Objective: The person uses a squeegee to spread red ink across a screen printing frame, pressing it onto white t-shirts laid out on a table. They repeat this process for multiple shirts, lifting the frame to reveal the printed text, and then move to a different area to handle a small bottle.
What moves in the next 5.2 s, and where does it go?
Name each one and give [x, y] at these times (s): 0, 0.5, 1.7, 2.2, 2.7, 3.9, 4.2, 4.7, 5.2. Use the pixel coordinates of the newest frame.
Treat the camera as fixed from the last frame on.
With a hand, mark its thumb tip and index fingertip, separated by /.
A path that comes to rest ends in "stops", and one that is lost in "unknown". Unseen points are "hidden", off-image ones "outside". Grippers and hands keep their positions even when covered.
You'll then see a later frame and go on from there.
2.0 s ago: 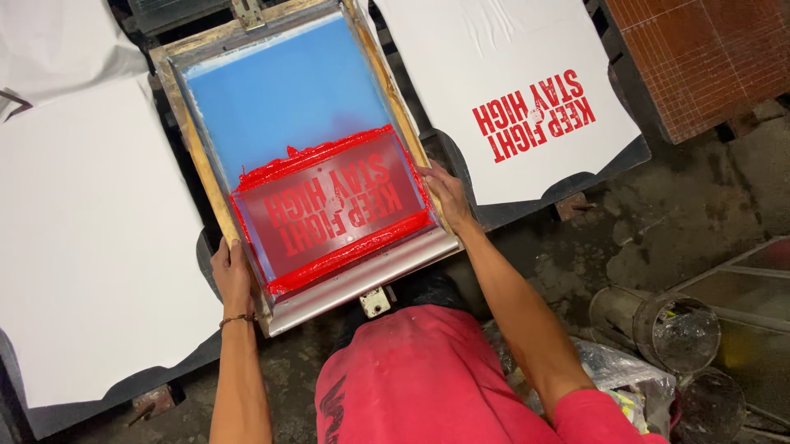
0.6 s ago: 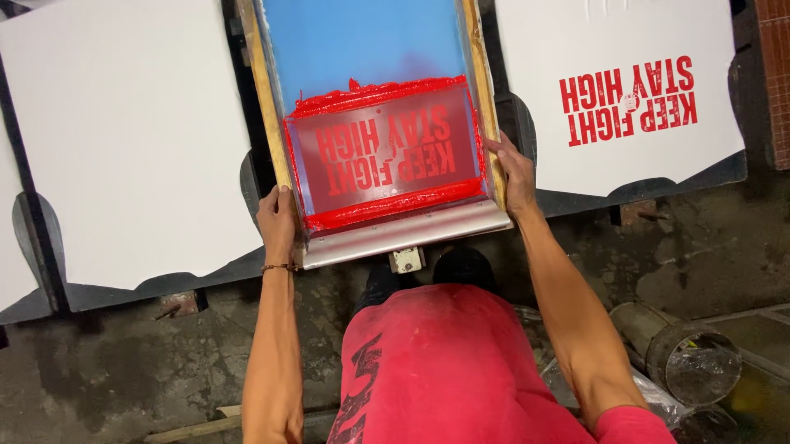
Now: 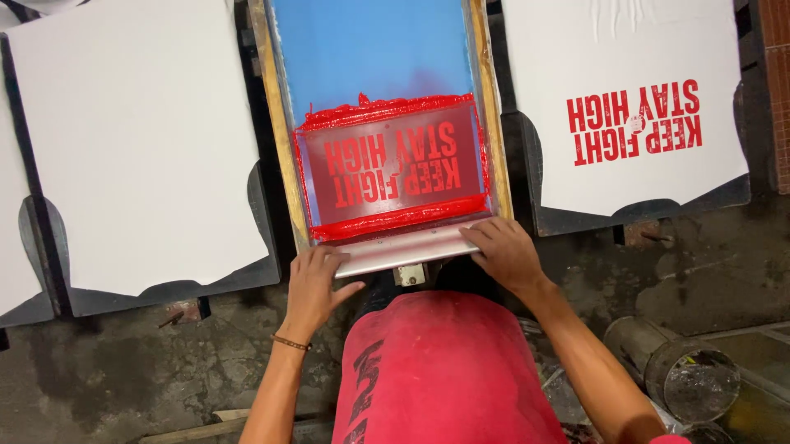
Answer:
metal-handled squeegee: [405, 250] [394, 213] [397, 226] [400, 235] [381, 119] [390, 182] [383, 118] [391, 179] [395, 217]
left hand: [360, 286]/[348, 260] [334, 236]/[323, 227] [331, 241]/[329, 232] [333, 249]/[332, 239] [313, 138]/[309, 129] [322, 201]/[317, 192] [316, 133]/[311, 126] [324, 196]/[320, 189] [328, 235]/[326, 227]
right hand: [467, 248]/[462, 232] [456, 211]/[474, 208] [462, 224]/[470, 216] [464, 234]/[469, 224] [442, 117]/[455, 110] [455, 183]/[466, 173] [451, 119]/[457, 106] [457, 178]/[465, 169] [452, 208]/[467, 204]

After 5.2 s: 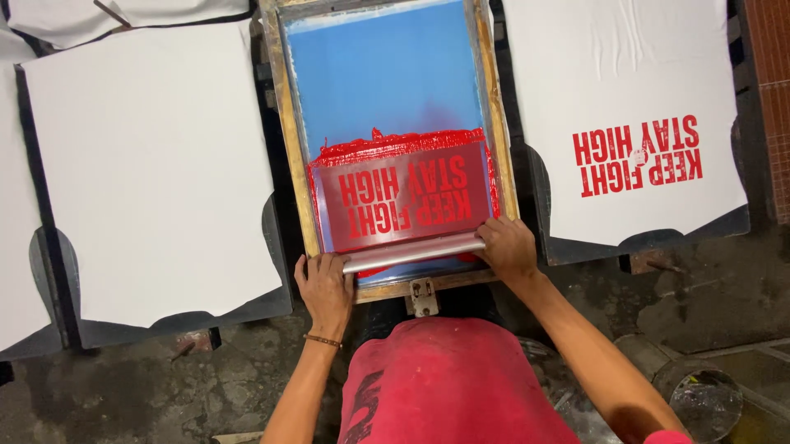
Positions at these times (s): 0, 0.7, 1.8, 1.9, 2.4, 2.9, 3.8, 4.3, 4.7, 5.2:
metal-handled squeegee: [412, 253] [398, 166] [406, 219] [402, 189] [398, 167] [408, 217] [416, 259] [420, 289] [424, 286] [426, 284]
left hand: [347, 271]/[345, 264] [331, 179]/[328, 171] [340, 233]/[337, 226] [334, 204]/[329, 200] [332, 181]/[330, 174] [341, 236]/[339, 227] [346, 278]/[348, 268] [371, 310]/[356, 298] [297, 248]/[299, 234] [303, 234]/[300, 222]
right hand: [467, 244]/[481, 239] [459, 167]/[469, 158] [468, 216]/[479, 206] [463, 189]/[474, 178] [461, 168]/[469, 159] [465, 213]/[477, 205] [476, 257]/[485, 246] [473, 291]/[489, 274] [514, 213]/[508, 205] [516, 206]/[505, 201]

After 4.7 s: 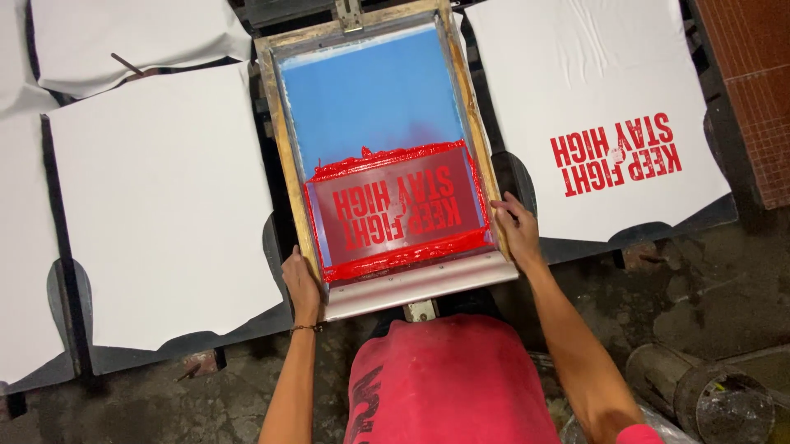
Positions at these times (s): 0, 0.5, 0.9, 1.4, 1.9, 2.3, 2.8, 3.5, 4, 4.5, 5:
wooden screen printing frame: [383, 157] [384, 155] [384, 154] [382, 160] [333, 165] [276, 180] [274, 190] [273, 197] [271, 197] [253, 205] [253, 205]
metal-handled squeegee: [418, 286] [420, 284] [420, 283] [415, 294] [368, 319] [318, 322] [300, 328] [299, 330] [296, 329] [262, 336] [262, 336]
left hand: [295, 257]/[298, 246] [300, 243]/[298, 233] [299, 241]/[296, 233] [284, 247]/[287, 242] [220, 273]/[235, 263] [165, 287]/[183, 276] [165, 283]/[180, 275] [170, 287]/[188, 278] [187, 277]/[182, 264] [368, 285]/[364, 266] [456, 289]/[451, 274]
right hand: [497, 208]/[492, 202] [499, 202]/[489, 199] [503, 200]/[495, 194] [506, 208]/[491, 209] [461, 233]/[444, 229] [393, 228]/[381, 227] [381, 244]/[371, 241] [377, 243]/[367, 243] [374, 256]/[375, 253] [417, 281]/[415, 275] [467, 279]/[466, 275]

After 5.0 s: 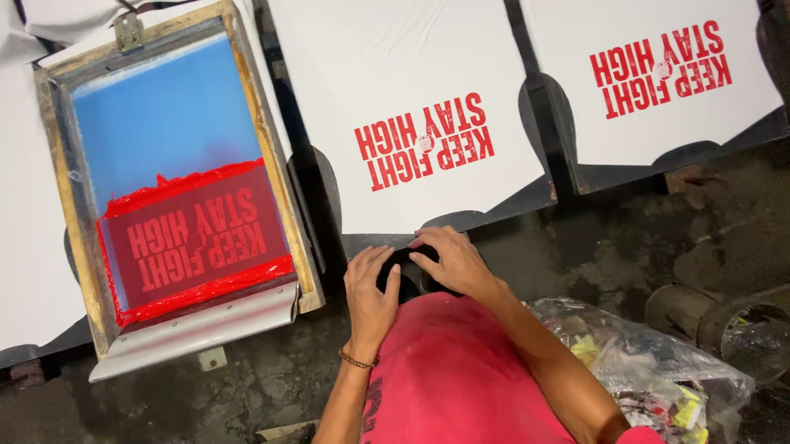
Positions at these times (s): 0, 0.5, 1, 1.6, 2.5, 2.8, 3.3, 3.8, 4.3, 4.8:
left hand: [398, 266]/[394, 249] [403, 247]/[401, 231] [472, 227]/[468, 211] [523, 208]/[517, 197] [488, 216]/[483, 205] [442, 231]/[439, 221] [392, 250]/[393, 239] [391, 253]/[390, 242] [391, 250]/[389, 240] [399, 246]/[398, 236]
right hand: [412, 254]/[414, 249] [412, 241]/[409, 233] [480, 217]/[469, 219] [525, 206]/[526, 208] [513, 212]/[522, 212] [479, 221]/[483, 224] [441, 251]/[444, 252] [427, 253]/[430, 255] [426, 253]/[429, 253] [433, 250]/[439, 252]

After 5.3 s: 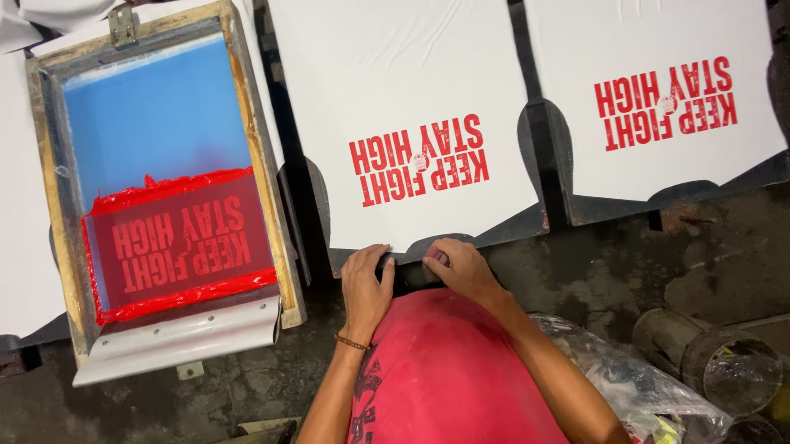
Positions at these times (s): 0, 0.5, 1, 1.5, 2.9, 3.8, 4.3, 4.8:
wooden screen printing frame: [163, 187] [163, 187] [163, 187] [163, 187] [163, 187] [192, 183] [188, 187] [184, 188]
metal-handled squeegee: [176, 340] [176, 340] [176, 340] [176, 340] [176, 340] [227, 321] stops
left hand: [391, 258]/[390, 247] [400, 252]/[397, 235] [405, 245]/[404, 230] [377, 252]/[376, 236] [188, 279]/[185, 259] [122, 252]/[115, 233] [109, 235]/[108, 223] [105, 232]/[106, 224]
right hand: [425, 260]/[430, 263] [438, 245]/[442, 247] [442, 243]/[444, 246] [407, 253]/[408, 254] [321, 237]/[322, 229] [308, 221]/[314, 204] [281, 212]/[297, 195] [292, 199]/[307, 191]

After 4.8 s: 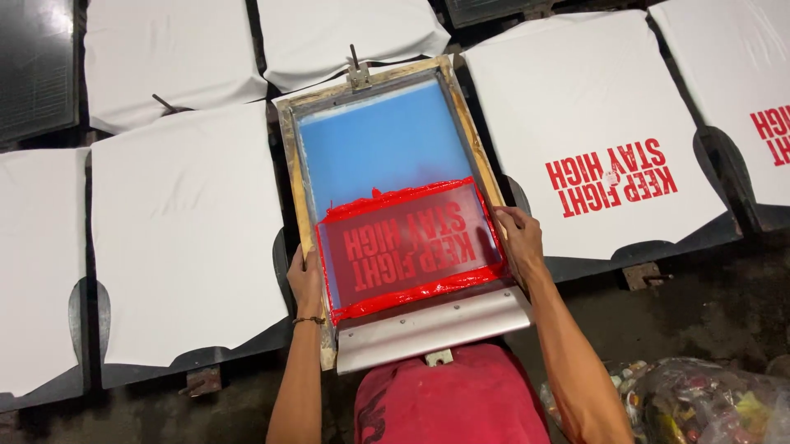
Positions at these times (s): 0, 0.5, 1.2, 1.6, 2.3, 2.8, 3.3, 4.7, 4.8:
wooden screen printing frame: [393, 203] [390, 189] [384, 180] stops
metal-handled squeegee: [432, 329] [427, 313] [422, 309] [417, 312] [413, 308] [413, 302] [416, 306] [413, 307] [412, 300]
left hand: [313, 246]/[299, 243] [309, 229]/[296, 228] [302, 228]/[293, 227] [303, 231]/[292, 229] [352, 268]/[352, 252] [383, 294]/[385, 279] [318, 295]/[302, 290] [355, 337]/[352, 318] [353, 328]/[351, 310]
right hand: [496, 209]/[494, 207] [490, 198]/[489, 198] [499, 194]/[485, 194] [494, 197]/[481, 199] [473, 260]/[476, 248] [456, 284]/[455, 270] [485, 259]/[489, 249] [477, 311]/[470, 294] [474, 301]/[470, 284]

